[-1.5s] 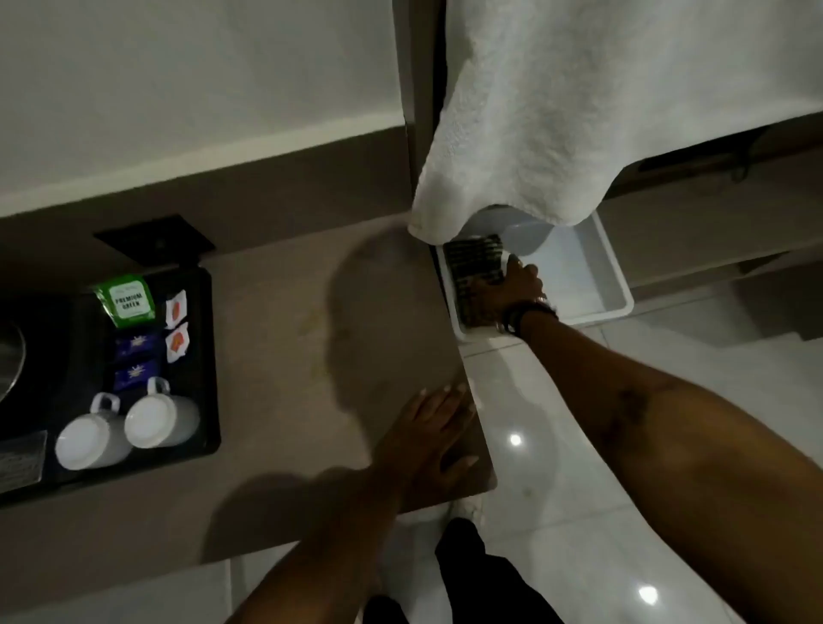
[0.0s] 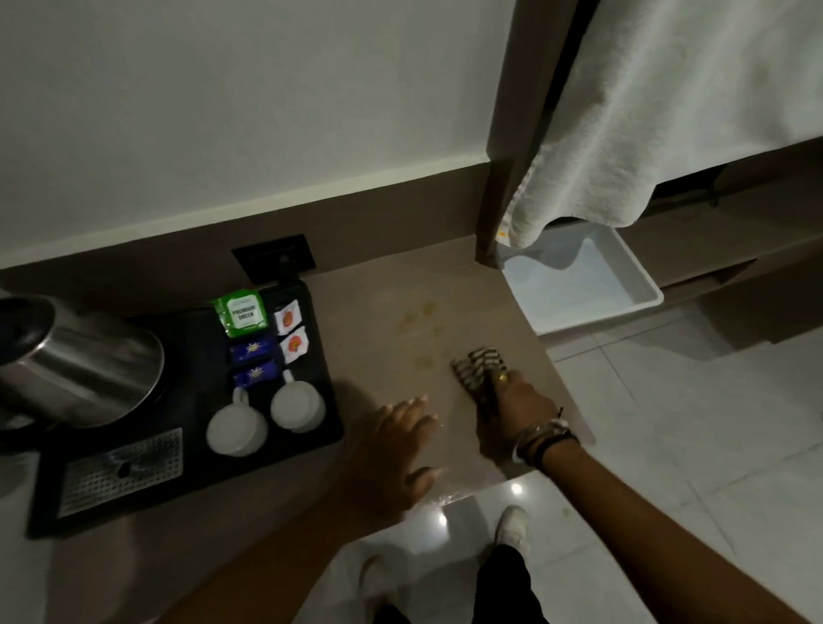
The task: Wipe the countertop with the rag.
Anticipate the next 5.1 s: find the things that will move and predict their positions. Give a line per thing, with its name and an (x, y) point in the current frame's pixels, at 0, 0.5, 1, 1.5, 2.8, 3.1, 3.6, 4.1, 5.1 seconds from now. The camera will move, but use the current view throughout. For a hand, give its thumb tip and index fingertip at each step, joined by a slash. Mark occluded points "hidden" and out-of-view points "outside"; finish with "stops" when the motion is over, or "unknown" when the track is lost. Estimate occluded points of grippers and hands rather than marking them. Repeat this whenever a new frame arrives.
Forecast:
checkered rag: (482, 380) (471, 383) (510, 354) (504, 344) (453, 270) (431, 361) (390, 353) (445, 411) (426, 391)
left hand: (433, 475)/(429, 419) (400, 498)/(398, 447) (399, 502)/(403, 450) (399, 503)/(406, 454) stops
right hand: (473, 424)/(490, 373) (432, 423)/(449, 370) (454, 363)/(494, 329) (468, 362)/(488, 325) (402, 290)/(419, 265) (410, 400)/(403, 364) (385, 389)/(382, 354) (418, 452)/(417, 411) (410, 435)/(401, 398)

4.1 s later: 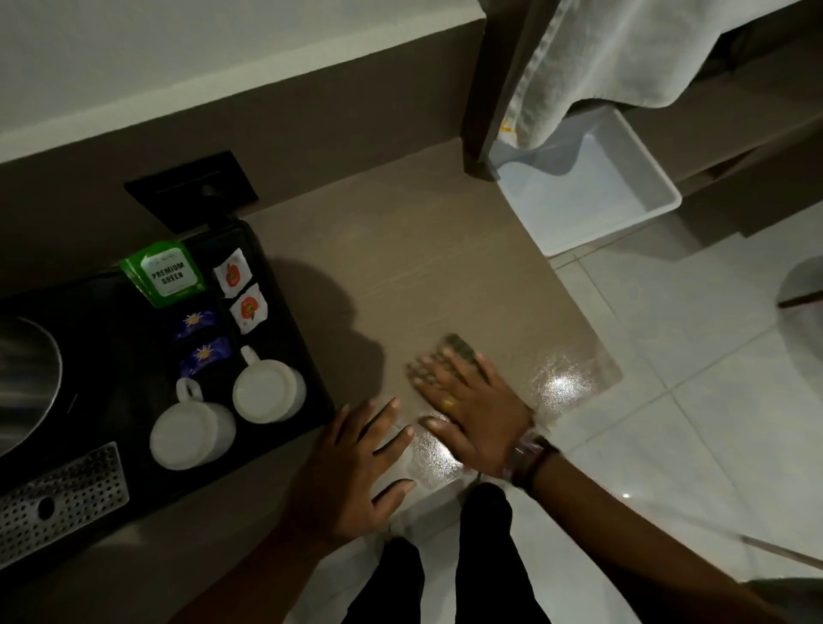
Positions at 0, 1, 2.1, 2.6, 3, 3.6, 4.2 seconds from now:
checkered rag: (449, 368) (423, 348) (355, 208) (442, 173) (316, 272) (513, 309) (496, 312)
left hand: (407, 479)/(404, 428) (406, 479)/(404, 427) (410, 476)/(407, 421) (411, 473)/(408, 421) (409, 476)/(407, 425) (406, 479)/(405, 426) (382, 500)/(390, 448)
right hand: (424, 420)/(414, 372) (412, 403)/(394, 360) (329, 252)/(333, 217) (407, 184)/(427, 160) (308, 308)/(292, 277) (475, 322)/(483, 293) (450, 322)/(468, 292)

